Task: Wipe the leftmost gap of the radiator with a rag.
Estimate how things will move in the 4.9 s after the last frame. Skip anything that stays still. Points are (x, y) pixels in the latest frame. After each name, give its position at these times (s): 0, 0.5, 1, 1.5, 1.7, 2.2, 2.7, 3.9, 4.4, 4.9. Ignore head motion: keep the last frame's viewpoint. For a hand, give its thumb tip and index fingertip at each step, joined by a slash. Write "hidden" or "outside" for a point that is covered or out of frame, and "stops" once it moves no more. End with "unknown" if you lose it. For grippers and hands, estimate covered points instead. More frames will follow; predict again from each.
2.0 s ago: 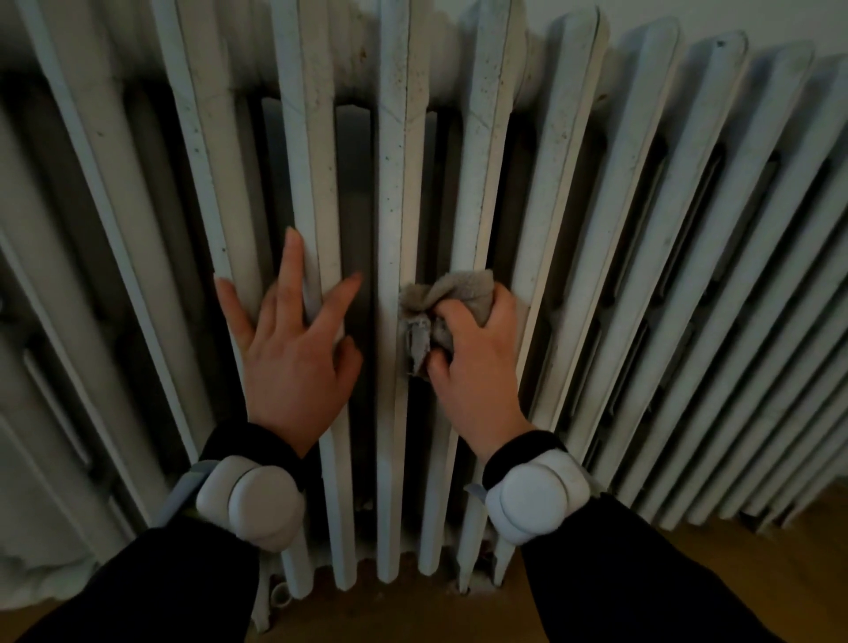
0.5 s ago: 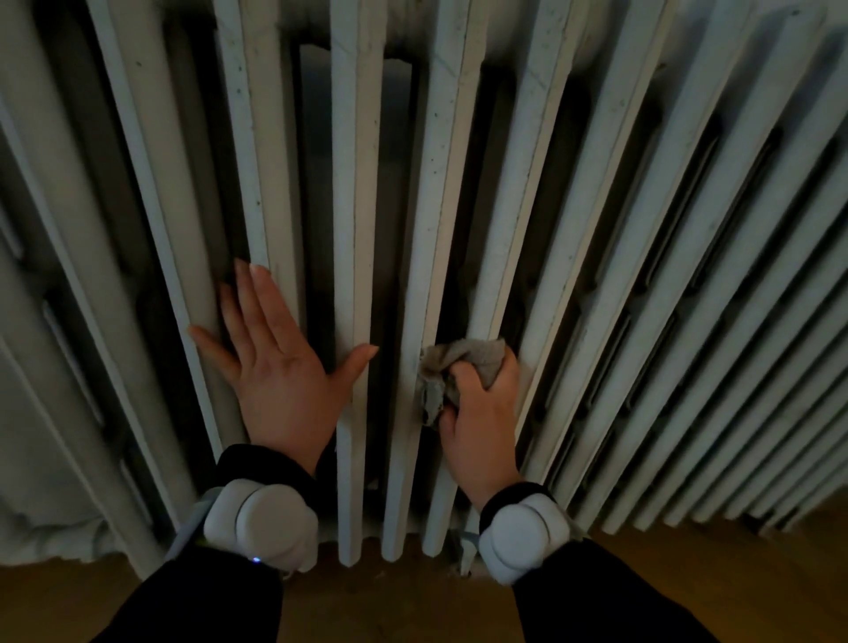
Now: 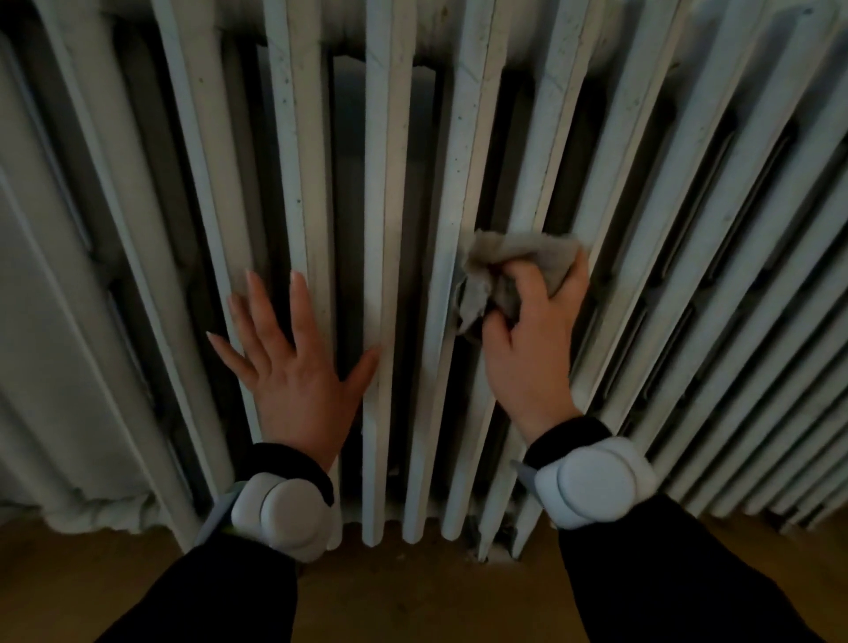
gray rag: (510, 268) (489, 311) (475, 371) (497, 275) (489, 312) (475, 374) (477, 374) (460, 427) (475, 366) (468, 396)
left hand: (373, 344)/(289, 271) (381, 342)/(296, 275) (382, 342)/(295, 275) (383, 338)/(279, 273) (388, 331)/(280, 275) (391, 332)/(280, 276) (376, 351)/(263, 286) (376, 390)/(287, 329) (380, 388)/(292, 337) (377, 386)/(292, 344)
right hand: (491, 304)/(491, 258) (472, 334)/(473, 309) (471, 394)/(461, 361) (472, 301)/(479, 271) (462, 333)/(472, 314) (459, 395)/(459, 369) (467, 405)/(460, 366) (460, 449)/(455, 415) (464, 393)/(462, 364) (455, 423)/(453, 394)

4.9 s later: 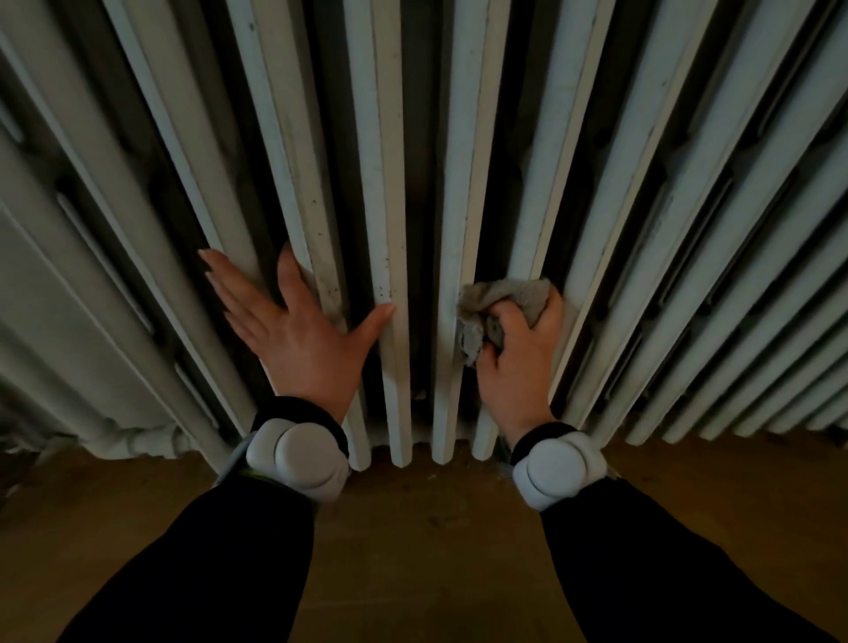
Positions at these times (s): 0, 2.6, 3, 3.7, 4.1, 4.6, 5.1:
gray rag: (498, 308) (458, 215) outside outside (450, 43) (445, 118) outside
left hand: (391, 298)/(290, 254) (359, 273)/(239, 174) (329, 128)/outside (337, 112)/outside (336, 133)/(194, 18) (334, 134)/(193, 16) (337, 164)/(211, 74)
right hand: (483, 339)/(480, 305) (453, 255)/(445, 200) outside outside (424, 94)/(429, 34) (428, 168)/(426, 105) outside

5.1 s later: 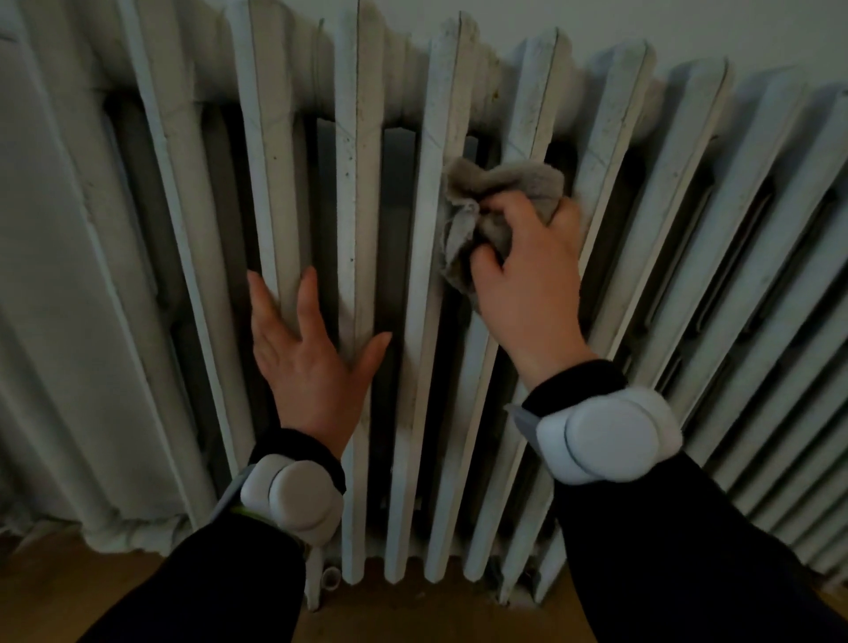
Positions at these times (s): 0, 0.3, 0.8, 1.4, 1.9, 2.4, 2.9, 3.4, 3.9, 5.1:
gray rag: (493, 209) (479, 262) (464, 339) (472, 306) (452, 416) (457, 405) (449, 432) (442, 470) (453, 426) (440, 489)
left hand: (386, 332)/(308, 269) (380, 325)/(314, 274) (380, 324)/(314, 274) (378, 395)/(318, 341) (374, 395)/(333, 352) (384, 416)/(337, 380) (369, 423)/(343, 411) (366, 427)/(343, 418) (376, 467)/(324, 432) (367, 503)/(332, 487)
right hand: (474, 237)/(478, 196) (459, 292)/(463, 258) (450, 367)/(448, 333) (465, 339)/(458, 302) (445, 442)/(439, 410) (456, 431)/(446, 396) (442, 461)/(435, 427) (436, 489)/(436, 452) (442, 460)/(437, 423) (433, 518)/(428, 490)

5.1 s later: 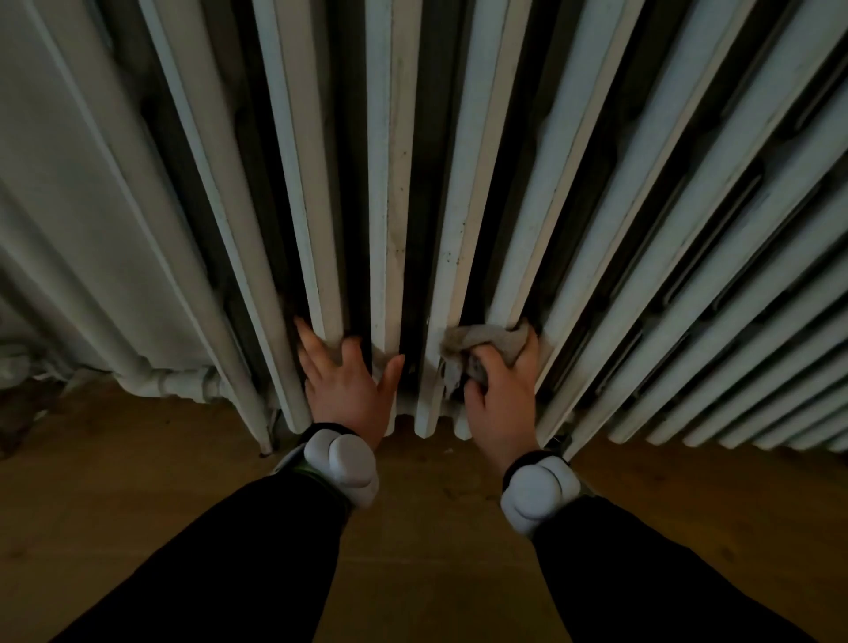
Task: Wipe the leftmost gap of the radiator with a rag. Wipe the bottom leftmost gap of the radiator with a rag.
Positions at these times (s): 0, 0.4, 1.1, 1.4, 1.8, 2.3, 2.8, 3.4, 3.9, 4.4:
gray rag: (480, 347) (476, 357) (469, 387) (484, 319) (516, 4) outside outside (465, 36) outside (445, 175)
left hand: (399, 356)/(360, 341) (394, 359)/(365, 362) (388, 360)/(364, 365) (392, 312)/(362, 286) (399, 77)/(335, 28) outside outside outside (322, 56)/outside (358, 110)/outside
right hand: (471, 375)/(466, 348) (472, 380)/(465, 355) (472, 409)/(460, 377) (476, 338)/(492, 289) (501, 93)/outside outside outside (440, 90)/(443, 21) (505, 13)/outside (432, 208)/(426, 168)

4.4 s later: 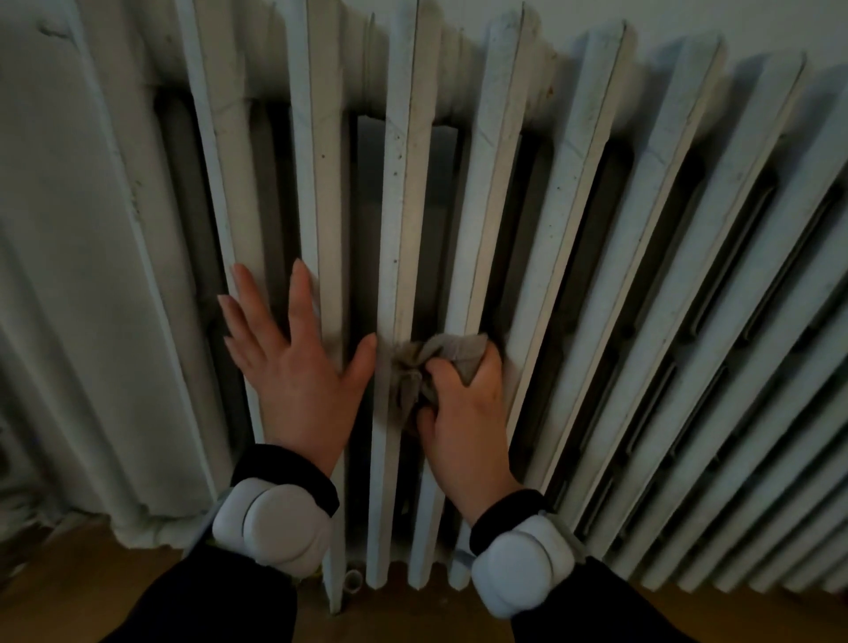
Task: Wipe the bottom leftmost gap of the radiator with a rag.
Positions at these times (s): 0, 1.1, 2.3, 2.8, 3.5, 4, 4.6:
gray rag: (435, 367) (432, 389) (425, 431) (424, 437) (427, 421) (421, 479) (438, 430)
left hand: (370, 332)/(297, 262) (366, 357)/(300, 289) (346, 417)/(299, 370) (350, 438)/(308, 399) (362, 463)/(318, 436) (359, 469)/(323, 452) (326, 488)/(256, 436)
right hand: (425, 394)/(420, 360) (431, 417)/(419, 379) (421, 459)/(414, 422) (425, 464)/(414, 425) (420, 453)/(415, 418) (424, 506)/(411, 473) (429, 464)/(423, 423)

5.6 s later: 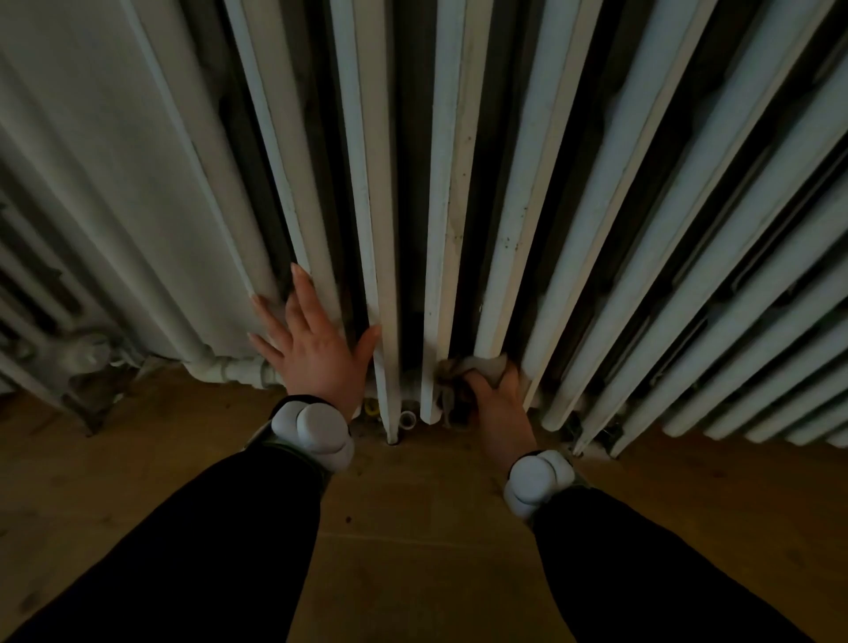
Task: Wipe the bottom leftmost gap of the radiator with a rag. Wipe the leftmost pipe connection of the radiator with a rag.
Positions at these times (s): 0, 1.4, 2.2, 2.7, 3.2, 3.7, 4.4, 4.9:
gray rag: (468, 379) (463, 388) (467, 139) outside outside outside outside (426, 136)
left hand: (378, 318)/(288, 269) (384, 326)/(293, 275) (332, 123)/(197, 59) outside outside outside (307, 40)/outside (316, 148)/(160, 91)
right hand: (464, 401)/(461, 362) (468, 404)/(458, 372) (468, 187)/(449, 119) outside outside outside outside (416, 175)/(402, 116)

